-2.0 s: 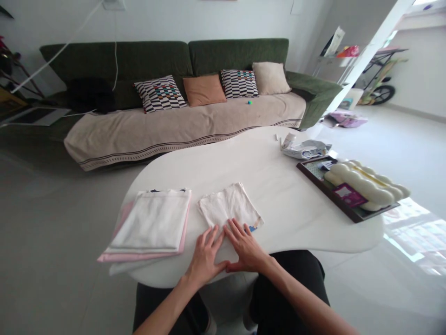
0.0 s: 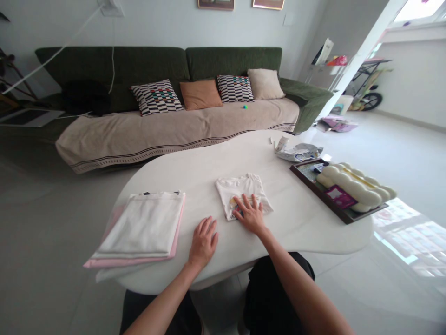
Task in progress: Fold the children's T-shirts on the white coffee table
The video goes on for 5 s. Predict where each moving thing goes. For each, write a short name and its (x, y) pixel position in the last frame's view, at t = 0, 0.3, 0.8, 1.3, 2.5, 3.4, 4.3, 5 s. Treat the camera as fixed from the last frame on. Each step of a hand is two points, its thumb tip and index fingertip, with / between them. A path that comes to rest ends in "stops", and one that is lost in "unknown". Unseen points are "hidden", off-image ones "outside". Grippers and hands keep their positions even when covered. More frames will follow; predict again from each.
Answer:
white T-shirt with cartoon print: (242, 195) (249, 179) (254, 170) (257, 163) (261, 163) stops
white number 7 T-shirt with navy trim: (143, 224) (143, 224) (143, 224) (143, 224) (143, 224) (144, 228) (155, 301) (219, 142)
left hand: (216, 234)/(218, 222) (216, 233)/(218, 221) (216, 234)/(219, 220) (216, 233)/(218, 220) (211, 231)/(213, 223) (139, 230)/(141, 226) outside (142, 141)/(137, 135)
right hand: (237, 210)/(237, 196) (243, 194)/(243, 183) unknown

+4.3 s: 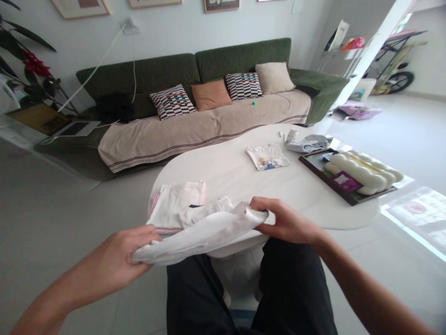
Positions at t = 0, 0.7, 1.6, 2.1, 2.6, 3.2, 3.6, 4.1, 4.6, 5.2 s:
white number 7 T-shirt with navy trim: (202, 233) (235, 137) (249, 194) (250, 193) (249, 200) stops
left hand: (156, 252)/(158, 255) (189, 139)/(181, 136) (220, 223)/(223, 222) (218, 214)/(222, 213) (217, 220)/(221, 221) (229, 195)/(228, 186) (227, 190)/(226, 182) (217, 175)/(215, 174) (201, 175)/(195, 174) (208, 178)/(205, 168)
right hand: (256, 227)/(252, 222) (309, 121)/(302, 118) (301, 216)/(294, 214) (304, 216)/(303, 216) (311, 214)/(308, 215) (283, 173)/(286, 173) (286, 165)/(289, 163) (250, 194)/(253, 183) (250, 191)/(254, 180) (214, 228)/(217, 208)

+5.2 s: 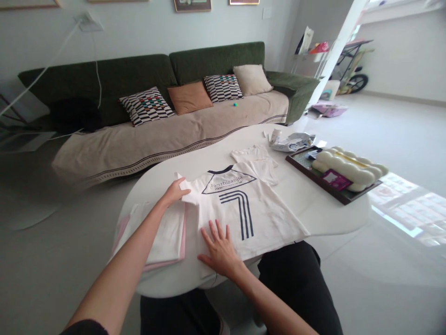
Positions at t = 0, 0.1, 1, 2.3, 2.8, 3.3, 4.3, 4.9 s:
white number 7 T-shirt with navy trim: (241, 212) (242, 211) (242, 214) (253, 209) (248, 214) (251, 213) (252, 209) (253, 212)
left hand: (190, 192)/(185, 179) (186, 197)/(181, 185) (184, 194)/(176, 182) (222, 187)/(216, 178) (214, 192)/(211, 183) (214, 193)/(211, 183) (215, 194)/(212, 184) (224, 197)/(225, 188)
right hand: (199, 257)/(202, 229) (192, 271)/(197, 234) (215, 271)/(210, 268) (251, 227)/(252, 229) (231, 180)/(234, 178) (227, 177)/(232, 175) (228, 246)/(222, 227) (277, 174)/(280, 174)

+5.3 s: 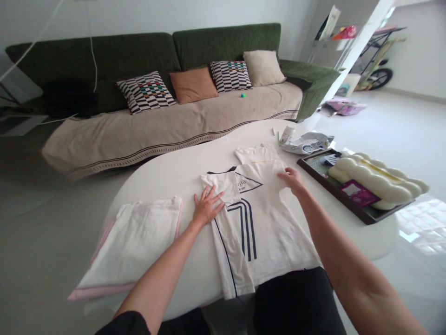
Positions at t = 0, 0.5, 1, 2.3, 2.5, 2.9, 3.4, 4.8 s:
white number 7 T-shirt with navy trim: (251, 225) (244, 229) (243, 228) (240, 223) (237, 221) (236, 223) (235, 261) (225, 224)
left hand: (223, 204)/(224, 193) (218, 203)/(220, 197) (219, 193)/(218, 194) (245, 184)/(240, 173) (244, 182)/(240, 171) (234, 290)/(240, 253) outside/(239, 332) (222, 216)/(219, 200)

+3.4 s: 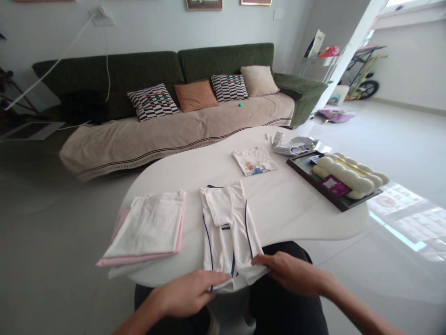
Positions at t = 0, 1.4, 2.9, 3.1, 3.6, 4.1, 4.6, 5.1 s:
white number 7 T-shirt with navy trim: (229, 233) (223, 212) (233, 217) (234, 217) (234, 216) (234, 217) (234, 227) (251, 215)
left hand: (208, 296)/(231, 278) (220, 205)/(218, 192) (212, 221)/(211, 217) (212, 207)/(211, 204) (221, 213)/(216, 200) (230, 213)/(225, 198) (221, 237)/(213, 229) (229, 215)/(235, 211)
right hand: (273, 272)/(253, 266) (224, 202)/(227, 188) (258, 215)/(260, 216) (256, 204)/(257, 204) (258, 192)/(257, 189) (237, 217)/(239, 200) (253, 237)/(258, 234) (278, 215)/(274, 213)

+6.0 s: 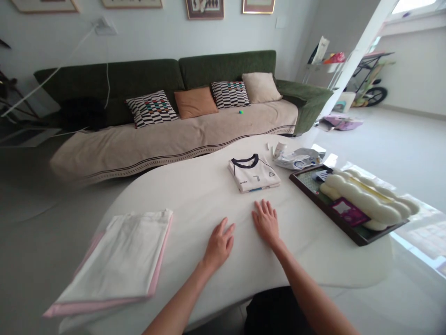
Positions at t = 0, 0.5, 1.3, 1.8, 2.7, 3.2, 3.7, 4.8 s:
white T-shirt with pink print: (121, 256) (121, 256) (131, 249) (131, 251) outside (27, 287) (147, 212) hidden
left hand: (232, 238)/(236, 226) (209, 299)/(215, 277) (111, 256)/(103, 251) (98, 247)/(105, 245) outside unknown
right hand: (256, 212)/(257, 202) (235, 263)/(237, 245) (232, 301)/(231, 276) (231, 301)/(231, 276) outside (178, 282)/(193, 256) unknown

